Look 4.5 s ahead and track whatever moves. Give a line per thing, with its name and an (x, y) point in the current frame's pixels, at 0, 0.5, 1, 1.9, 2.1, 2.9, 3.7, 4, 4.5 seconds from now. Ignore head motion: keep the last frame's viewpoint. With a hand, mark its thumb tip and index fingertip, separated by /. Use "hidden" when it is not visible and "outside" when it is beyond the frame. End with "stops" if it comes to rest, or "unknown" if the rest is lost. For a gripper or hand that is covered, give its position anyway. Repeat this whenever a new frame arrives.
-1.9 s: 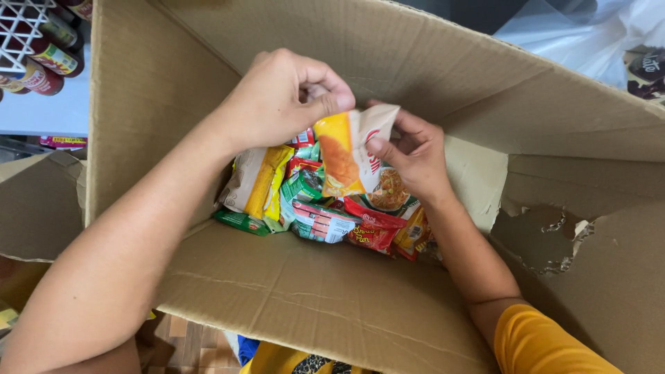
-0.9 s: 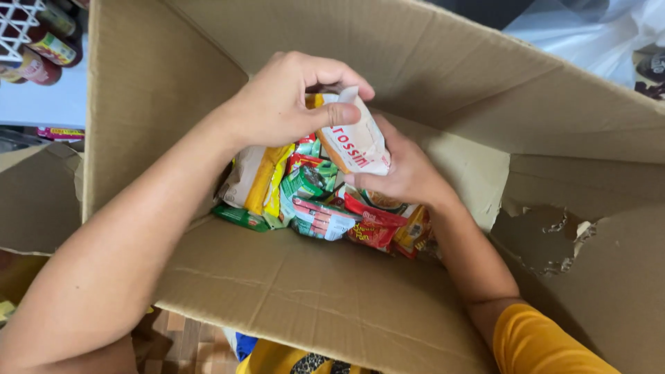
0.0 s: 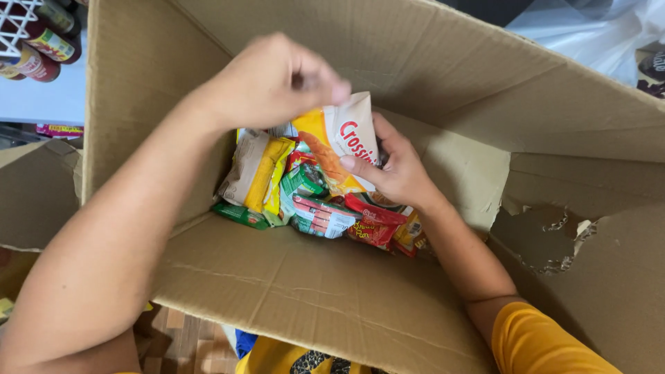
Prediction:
orange and white Crossini snack packet: (339, 143) (345, 147) (373, 109) (351, 120) (344, 132) (347, 143) (346, 146) (341, 156) (362, 145)
left hand: (337, 100)/(336, 91) (333, 110)/(343, 100) (345, 166)/(338, 117) (304, 120)/(319, 101) (293, 128)/(305, 116) (329, 105)/(329, 96) (343, 148)/(348, 125) (354, 133)/(351, 118) (349, 118)/(346, 110)
right hand: (344, 163)/(346, 123) (346, 165)/(350, 120) (383, 133)/(379, 103) (372, 123)/(365, 100) (344, 162)/(355, 110) (351, 148)/(352, 113) (337, 169)/(348, 145) (345, 158)/(348, 130) (376, 128)/(369, 116)

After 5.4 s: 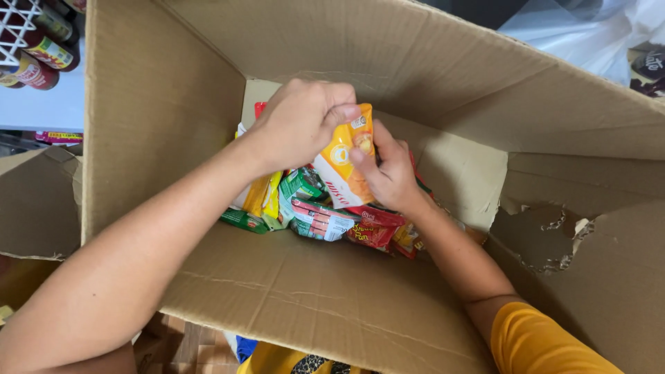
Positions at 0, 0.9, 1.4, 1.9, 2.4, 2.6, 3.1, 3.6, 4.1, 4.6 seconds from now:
orange and white Crossini snack packet: (347, 158) (360, 123) (399, 92) outside outside outside outside outside outside outside
left hand: (356, 109)/(345, 113) (339, 84)/(336, 96) (385, 140)/(362, 73) outside outside outside outside outside outside outside
right hand: (352, 150)/(353, 130) (367, 153)/(373, 96) (395, 145)/(433, 78) outside outside outside outside outside outside outside

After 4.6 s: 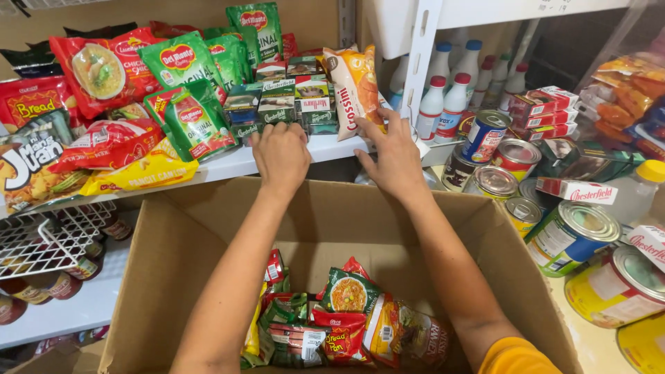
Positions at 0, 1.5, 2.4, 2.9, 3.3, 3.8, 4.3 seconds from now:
orange and white Crossini snack packet: (354, 90) (360, 88) (361, 86) (361, 106) (361, 106) hidden hidden
left hand: (299, 141)/(301, 141) (351, 161)/(356, 135) (350, 158)/(355, 137) (353, 144)/(360, 122) (273, 257)/(263, 249) (253, 295)/(254, 289) (257, 293)/(257, 290)
right hand: (359, 153)/(358, 120) (365, 152)/(368, 124) (364, 150)/(365, 128) (385, 156)/(386, 150) (311, 236)/(301, 234) (335, 292)/(319, 273) (342, 285)/(338, 267)

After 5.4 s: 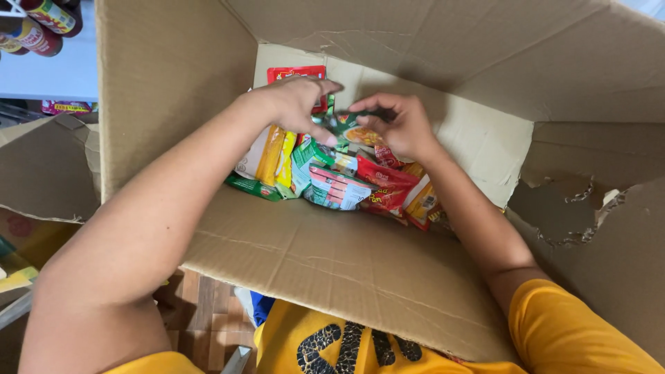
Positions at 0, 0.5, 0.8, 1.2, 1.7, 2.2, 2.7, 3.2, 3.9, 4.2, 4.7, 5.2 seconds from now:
green Lucky Me Pancit Canton noodle packet: (359, 133) (360, 113) (363, 122) (362, 119) (350, 120) (347, 136) (337, 148) (373, 95) (355, 136) (364, 123) (367, 103) (355, 93)
left hand: (330, 145)/(337, 85) (334, 106)/(331, 64) (354, 94)/(352, 33) (355, 85)/(357, 56) (337, 95)/(343, 78) (343, 70)/(340, 62) (359, 85)/(355, 83) (340, 84)/(331, 47) (336, 131)/(344, 103) (326, 70)/(324, 65) (329, 50)/(323, 58) (298, 109)/(296, 106)
right hand: (360, 122)/(353, 111) (412, 79)/(407, 63) (423, 150)/(376, 108) (386, 150)/(355, 121) (399, 141)/(363, 113) (368, 142)/(358, 125) (355, 160)/(344, 142) (389, 119)/(375, 92) (392, 123)/(374, 104) (401, 112)/(379, 100) (426, 87)/(398, 60) (403, 108)/(372, 87)

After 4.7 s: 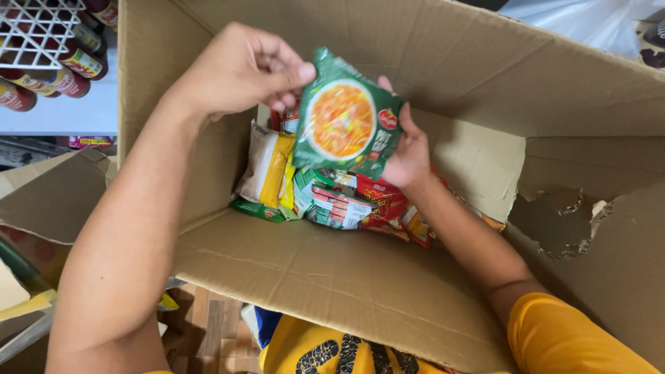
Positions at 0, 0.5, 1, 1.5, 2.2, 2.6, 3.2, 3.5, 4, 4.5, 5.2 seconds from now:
green Lucky Me Pancit Canton noodle packet: (348, 118) (337, 110) (340, 132) (334, 148) (304, 131) (319, 121) (341, 150) (344, 165) (345, 179) (338, 172) (354, 124)
left hand: (306, 73)/(301, 80) (282, 128)/(281, 125) (291, 130)/(291, 122) (288, 142)/(306, 118) (294, 153)/(294, 130) (303, 145)/(301, 123) (330, 105)/(331, 92) (319, 108)/(320, 105) (365, 133)/(353, 122) (353, 97)/(332, 109) (330, 109)/(321, 135)
right hand: (403, 101)/(376, 77) (383, 122)/(354, 103) (412, 90)/(365, 89) (400, 96)/(354, 103) (365, 133)/(359, 139) (380, 112)/(379, 120) (365, 143)/(362, 117) (362, 165)/(357, 143) (355, 167)/(346, 158) (347, 185)/(333, 158) (366, 131)/(343, 123)

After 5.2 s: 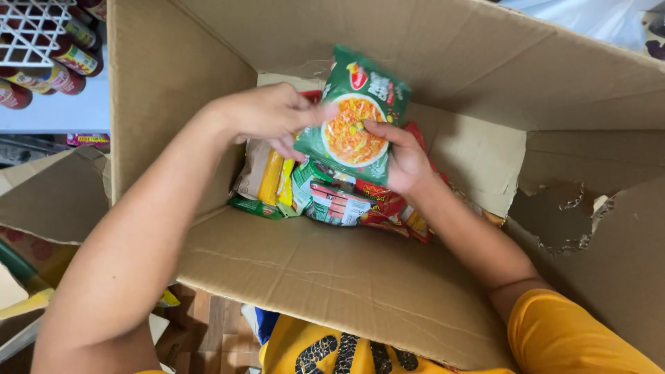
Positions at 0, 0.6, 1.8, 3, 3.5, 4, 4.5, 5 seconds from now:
green Lucky Me Pancit Canton noodle packet: (355, 117) (335, 126) (342, 104) (332, 140) (318, 149) (315, 153) (315, 151) (327, 118)
left hand: (331, 102)/(322, 129) (295, 106)/(298, 98) (302, 146)/(306, 136) (325, 117)/(317, 89) (318, 160)/(311, 129) (309, 161)/(305, 138) (321, 119)/(328, 98) (321, 101)/(322, 83)
right hand: (368, 124)/(345, 116) (406, 100)/(370, 97) (375, 125)/(370, 96) (367, 138)/(359, 121) (380, 111)/(360, 101) (389, 112)/(360, 104) (357, 154)/(345, 141) (390, 106)/(363, 112)

